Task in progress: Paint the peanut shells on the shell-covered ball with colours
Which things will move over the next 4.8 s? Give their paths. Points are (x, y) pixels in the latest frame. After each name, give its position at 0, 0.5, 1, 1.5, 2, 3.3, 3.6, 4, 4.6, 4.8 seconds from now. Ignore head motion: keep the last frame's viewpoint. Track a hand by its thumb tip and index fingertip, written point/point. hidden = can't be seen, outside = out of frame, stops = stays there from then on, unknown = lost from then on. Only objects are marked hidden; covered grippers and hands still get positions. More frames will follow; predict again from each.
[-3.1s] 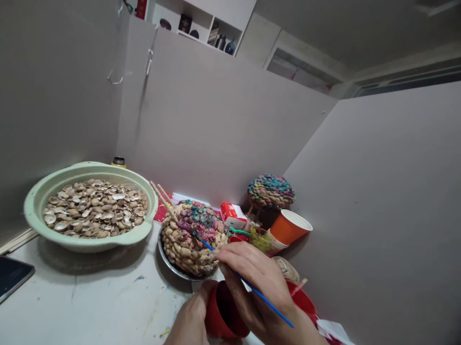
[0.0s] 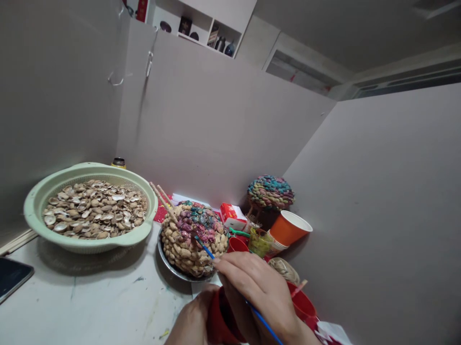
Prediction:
blue paintbrush: (241, 295) (238, 302) (244, 299) (267, 299) (319, 275) (288, 268) (270, 255) (265, 252) stops
red plastic paint cup: (223, 318) (220, 321) (223, 318) (232, 314) (233, 302) (311, 272) (285, 261) (275, 257) stops
left hand: (235, 341)/(233, 302) (232, 343)/(234, 305) (237, 334)/(233, 303) outside/(230, 298) (231, 323)/(211, 277) (214, 337)/(220, 292) (215, 341)/(224, 296) (215, 341)/(227, 300) (215, 344)/(228, 304) outside/(229, 305)
right hand: (229, 279)/(213, 267) (226, 280)/(210, 269) (235, 288)/(216, 275) (249, 283)/(233, 276) (274, 290)/(284, 246) (267, 268)/(272, 240) (256, 261)/(259, 236) (252, 259)/(254, 234) (253, 260)/(254, 238) (252, 262)/(254, 238)

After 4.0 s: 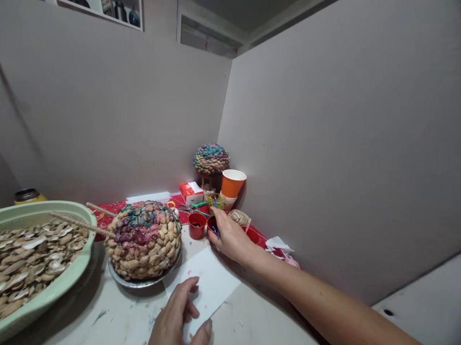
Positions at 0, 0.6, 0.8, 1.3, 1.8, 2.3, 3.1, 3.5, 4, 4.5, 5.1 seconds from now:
blue paintbrush: (218, 218) (217, 219) (218, 219) (220, 219) (202, 218) (209, 229) (229, 299) (257, 288) (259, 294) (230, 264) (206, 275)
red plastic paint cup: (197, 226) (197, 226) (197, 226) (197, 226) (196, 225) (202, 234) (214, 317) (206, 321) (190, 308) (186, 298) (183, 300)
left hand: (196, 325)/(197, 281) (197, 328)/(198, 284) (197, 328)/(200, 285) (198, 329)/(200, 286) (198, 329)/(201, 286) (197, 329)/(201, 286) (209, 338)/(202, 283) (210, 335)/(199, 288) (193, 326)/(175, 281) (191, 312)/(172, 276) (191, 320)/(173, 276)
right hand: (210, 230)/(206, 208) (211, 230)/(208, 211) (211, 233)/(208, 211) (211, 231)/(207, 209) (191, 226)/(193, 215) (201, 242)/(192, 218) (211, 341)/(202, 287) (238, 314)/(230, 271) (271, 311)/(223, 301) (214, 269)/(210, 283) (189, 283)/(192, 292)

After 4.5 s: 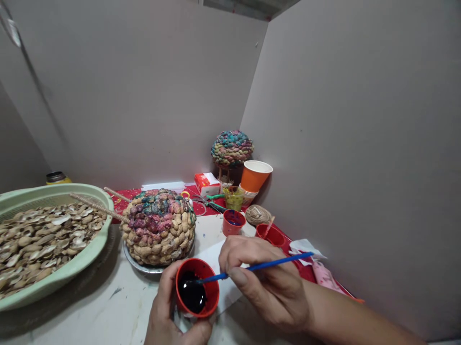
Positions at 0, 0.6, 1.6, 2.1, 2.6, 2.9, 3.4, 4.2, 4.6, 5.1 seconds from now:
blue paintbrush: (254, 267) (222, 272) (223, 248) (219, 239) (219, 245) (218, 240) (204, 242) (205, 258) (196, 262) (203, 259)
red plastic paint cup: (197, 288) (194, 289) (193, 284) (189, 281) (192, 279) (191, 279) (197, 278) (201, 278) stops
left hand: (201, 302)/(184, 265) (202, 311)/(185, 265) (204, 301)/(185, 263) (204, 291)/(182, 257) (200, 298)/(182, 258) (201, 297)/(177, 257) (204, 298)/(179, 257) (206, 307)/(187, 257) stops
right hand: (233, 271)/(227, 283) (203, 278)/(205, 287) (217, 238)/(220, 256) (215, 224)/(213, 242) (205, 245)/(213, 252) (218, 231)/(216, 241) (200, 246)/(196, 240) (207, 257)/(195, 254) (192, 264)/(181, 261) (201, 260)/(187, 261)

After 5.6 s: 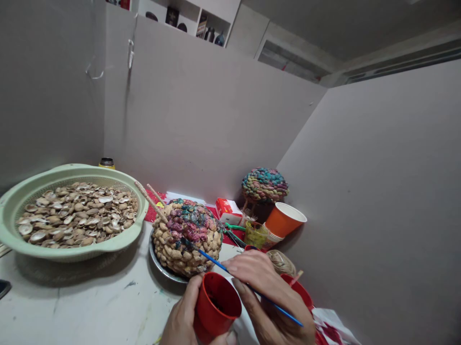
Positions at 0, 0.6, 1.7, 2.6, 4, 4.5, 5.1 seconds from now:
blue paintbrush: (243, 284) (242, 288) (237, 298) (233, 302) (252, 299) (252, 303) (247, 300)
left hand: (220, 334)/(207, 277) (220, 335)/(207, 277) (222, 344)/(214, 280) outside/(217, 285) (222, 344)/(217, 285) stops
right hand: (236, 281)/(227, 278) (238, 287)/(229, 287) (231, 303)/(215, 292) (235, 312)/(215, 297) (249, 292)/(235, 294) (249, 300)/(230, 295) (249, 303)/(228, 296)

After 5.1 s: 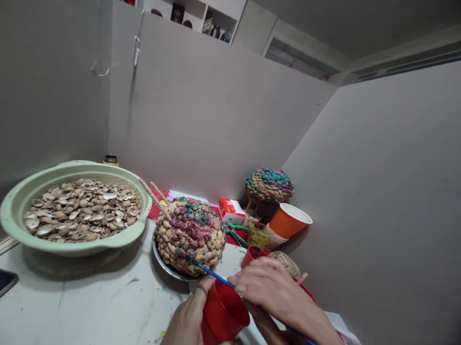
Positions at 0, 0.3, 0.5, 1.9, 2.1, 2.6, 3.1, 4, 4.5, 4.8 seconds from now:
blue paintbrush: (252, 300) (249, 298) (248, 300) (310, 307) (273, 307) (276, 301) (287, 282) (258, 268) (244, 287) (255, 308)
red plastic paint cup: (224, 311) (224, 312) (224, 312) (222, 308) (222, 308) (219, 304) (217, 301) (220, 304) (220, 307) (219, 309)
left hand: (223, 339)/(222, 283) (226, 344)/(222, 286) outside/(221, 284) (223, 343)/(212, 279) (222, 343)/(214, 280) (220, 335)/(209, 275) (226, 329)/(208, 272) (227, 333)/(212, 278) (226, 336)/(216, 279) (225, 337)/(216, 278)
right hand: (254, 302)/(233, 295) (258, 298)/(239, 298) (251, 293)/(237, 301) (289, 301)/(282, 311) (264, 305)/(256, 312) (269, 294)/(259, 297) (286, 273)/(279, 283) (257, 264)/(244, 266) (242, 289)/(225, 284) (235, 295)/(221, 294)

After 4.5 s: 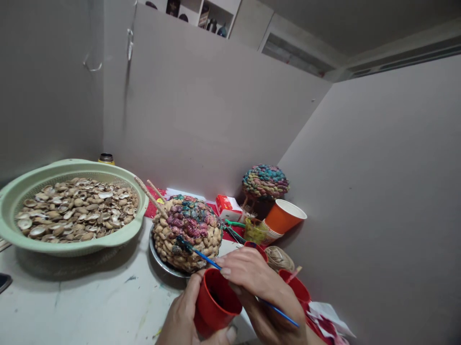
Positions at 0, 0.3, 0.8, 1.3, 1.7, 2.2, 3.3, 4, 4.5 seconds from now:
blue paintbrush: (239, 283) (250, 303) (270, 273) (276, 262) (275, 260) (284, 264) (279, 270) (265, 269) (269, 271)
left hand: (223, 330)/(213, 275) (221, 331)/(213, 274) (222, 334)/(212, 277) (225, 338)/(213, 275) (224, 340)/(213, 276) (224, 342)/(215, 278) (224, 343)/(217, 283) stops
right hand: (237, 284)/(221, 280) (230, 290)/(217, 290) (260, 269)/(252, 268) (265, 257)/(259, 256) (265, 256)/(259, 256) (273, 260)/(267, 261) (265, 264)/(258, 261) (257, 267)/(248, 262) (261, 269)/(254, 265)

